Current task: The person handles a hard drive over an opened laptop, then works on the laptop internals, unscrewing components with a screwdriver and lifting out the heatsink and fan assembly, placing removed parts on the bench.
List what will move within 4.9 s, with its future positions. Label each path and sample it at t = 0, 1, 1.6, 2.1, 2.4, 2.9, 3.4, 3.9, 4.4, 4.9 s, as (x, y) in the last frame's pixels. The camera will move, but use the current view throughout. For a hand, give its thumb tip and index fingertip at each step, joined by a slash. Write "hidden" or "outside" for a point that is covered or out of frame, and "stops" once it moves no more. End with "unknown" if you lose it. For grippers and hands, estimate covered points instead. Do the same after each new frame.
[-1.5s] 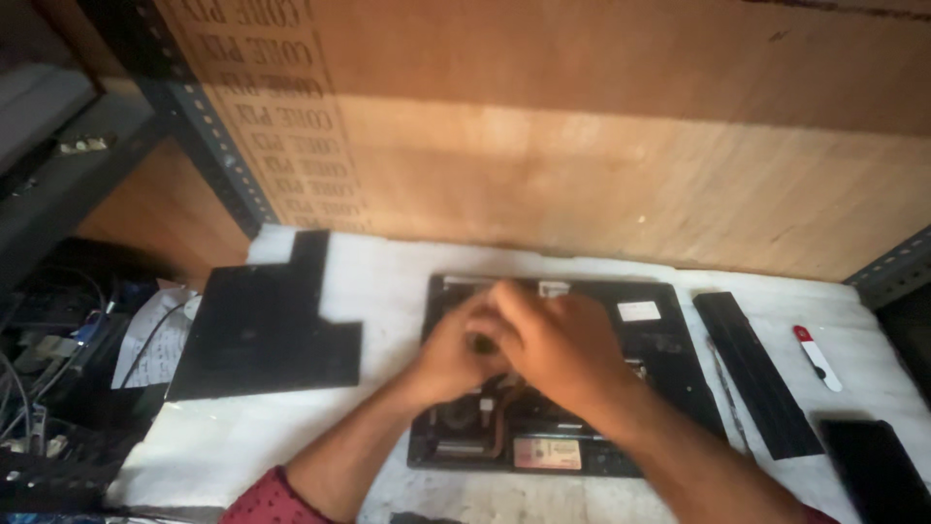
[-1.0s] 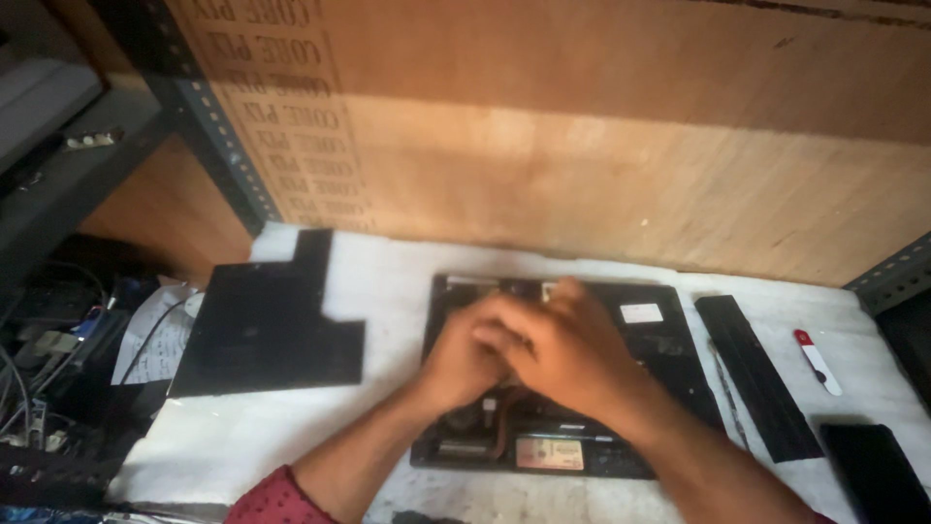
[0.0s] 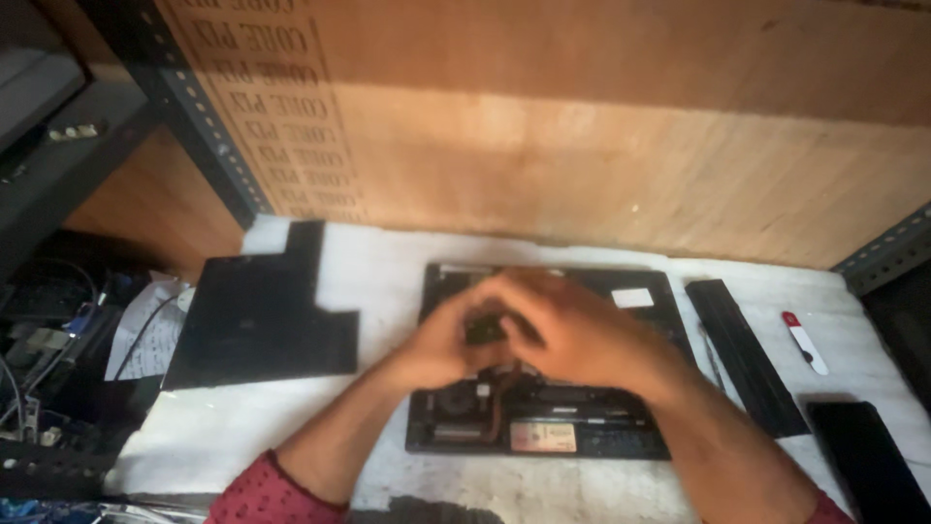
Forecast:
small dark-handled screwdriver: (502, 323) (530, 305) (559, 309) (556, 311) (555, 308) (554, 307) (545, 305) (533, 312) (551, 297) (553, 292)
left hand: (511, 348)/(519, 296) (518, 343)/(525, 322) (549, 338)/(549, 323) (547, 341)/(547, 329) (544, 340)/(544, 328) (548, 339)/(546, 323) (551, 338)/(544, 317) (538, 334)/(540, 310) (550, 332)/(555, 301) (551, 328)/(558, 301)
right hand: (499, 324)/(484, 293) (512, 323)/(509, 291) (545, 326)/(551, 302) (547, 325)/(550, 305) (546, 321)/(548, 303) (546, 319)/(546, 302) (522, 310)/(531, 294) (529, 316)/(519, 296) (538, 320)/(530, 287) (534, 303)/(530, 284)

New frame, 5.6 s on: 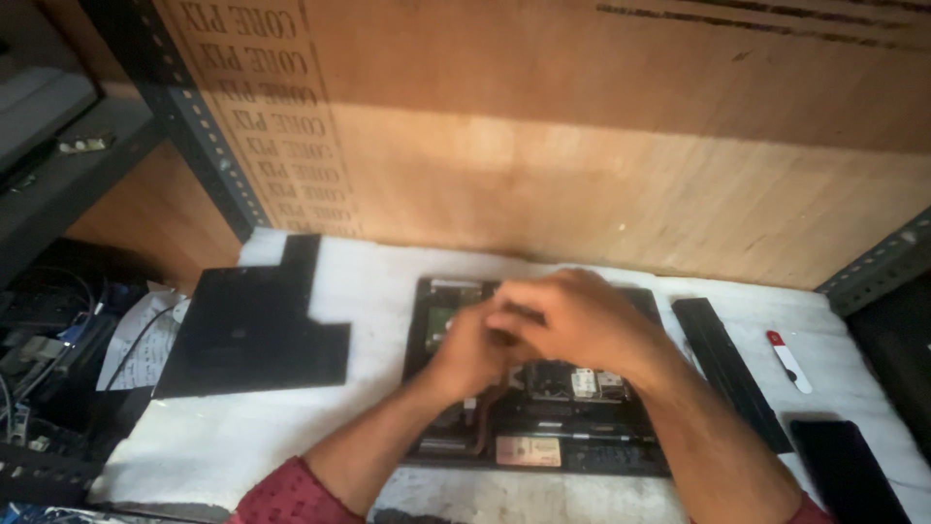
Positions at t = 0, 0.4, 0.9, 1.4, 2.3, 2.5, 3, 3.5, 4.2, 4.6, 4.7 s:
small dark-handled screwdriver: (521, 314) (533, 313) (534, 324) (535, 309) (541, 330) (540, 331) (534, 336) (532, 351) (528, 347) (549, 376) (554, 373)
left hand: (532, 350)/(529, 324) (532, 345)/(536, 321) (532, 353)/(536, 339) (528, 354)/(542, 323) (540, 361)/(538, 342) (542, 362)/(541, 345) (536, 362)/(530, 341) (536, 374)/(542, 358) (546, 368)/(542, 340) (552, 396)/(563, 359) (551, 387)/(560, 369)
right hand: (502, 324)/(506, 311) (512, 323)/(520, 308) (522, 347)/(516, 325) (520, 323)/(509, 303) (527, 343)/(531, 326) (527, 346)/(531, 329) (524, 351)/(526, 334) (540, 370)/(533, 359) (520, 367)/(517, 350) (556, 385)/(544, 392) (564, 376)/(551, 386)

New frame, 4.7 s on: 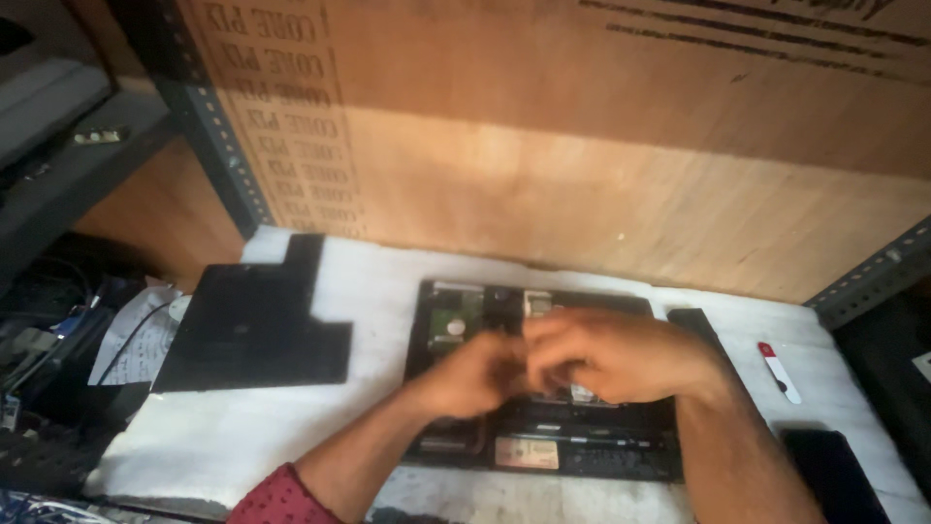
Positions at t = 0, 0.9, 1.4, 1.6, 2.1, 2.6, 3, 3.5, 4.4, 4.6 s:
small dark-handled screwdriver: (556, 376) (530, 342) (523, 333) (537, 359) (541, 348) (542, 347) (541, 341) (546, 332) (525, 273) (511, 281)
left hand: (550, 390)/(560, 373) (537, 376)/(537, 339) (537, 370)/(538, 333) (530, 380)/(535, 364) (533, 375)/(537, 360) (537, 374)/(537, 357) (511, 350)/(510, 333) (497, 404)/(497, 366) (508, 325)/(509, 315) (506, 321)/(509, 310)
right hand: (565, 378)/(553, 388) (521, 358)/(523, 339) (511, 348)/(516, 334) (525, 367)/(520, 353) (530, 364)/(518, 348) (525, 367)/(512, 348) (529, 356)/(516, 339) (530, 351)/(528, 335) (509, 279)/(516, 240) (499, 283)/(497, 241)

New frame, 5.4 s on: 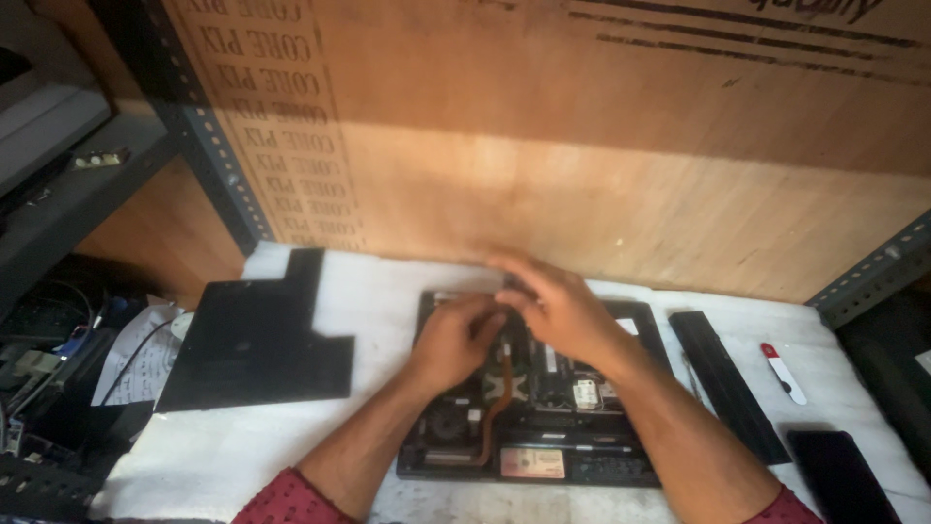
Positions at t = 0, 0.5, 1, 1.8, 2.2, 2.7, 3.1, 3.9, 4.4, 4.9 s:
left hand: (500, 322)/(503, 308) (502, 325)/(503, 310) (505, 326)/(505, 308) (502, 328)/(502, 307) (512, 312)/(516, 282) (525, 308)/(521, 272) (515, 310)/(507, 281) (517, 307)/(518, 272) (522, 307)/(519, 285) (513, 304)/(505, 281)
right hand: (500, 296)/(492, 258) (504, 298)/(496, 260) (496, 302)/(490, 253) (509, 292)/(487, 272) (501, 298)/(493, 257) (518, 287)/(503, 256) (518, 292)/(502, 256) (516, 288)/(500, 252) (506, 293)/(496, 254) (497, 301)/(501, 248)

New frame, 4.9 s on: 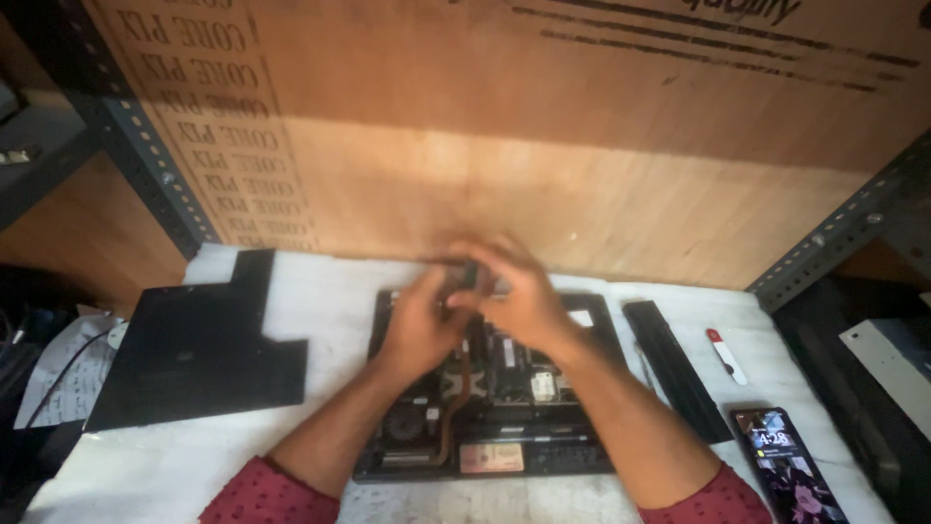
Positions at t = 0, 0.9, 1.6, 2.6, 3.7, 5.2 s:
small dark-handled screwdriver: (468, 279) (468, 280) (475, 274) (469, 278) (477, 275) (471, 369)
left hand: (469, 300)/(461, 277) (473, 303)/(460, 283) (481, 311)/(465, 283) (475, 309)/(466, 286) (480, 305)/(465, 287) (417, 304)/(414, 302)
right hand: (453, 298)/(454, 245) (454, 293)/(452, 250) (464, 291)/(454, 248) (460, 292)/(453, 251) (470, 279)/(463, 246) (467, 395)/(457, 373)

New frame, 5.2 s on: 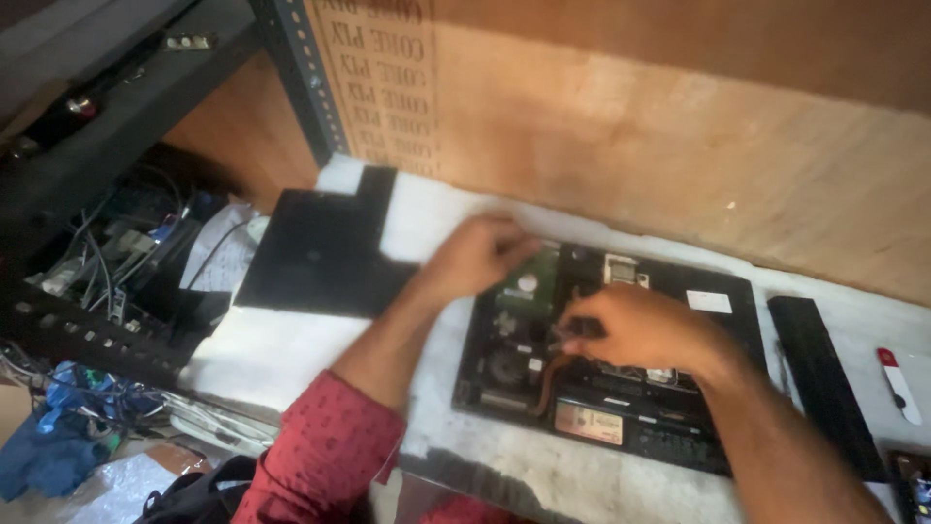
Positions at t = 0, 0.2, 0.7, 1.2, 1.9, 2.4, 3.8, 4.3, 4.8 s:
small dark-handled screwdriver: (579, 329) (567, 330) (565, 331) (562, 332) (561, 330) (590, 320) (598, 342) (605, 351) (614, 368)
left hand: (534, 249)/(530, 247) (534, 250)/(526, 250) (536, 252)/(524, 256) (536, 254)/(523, 256) (543, 288)/(536, 280) (549, 338)/(551, 321) (553, 337)/(569, 324) (558, 344)/(563, 335) (559, 343)/(573, 335)
right hand: (571, 355)/(562, 330) (556, 360)/(561, 326) (555, 358)/(550, 320) (555, 357)/(546, 320) (555, 357)/(556, 321) (588, 334)/(577, 318) (593, 368)/(600, 340) (600, 374)/(605, 342) (603, 389)/(613, 357)

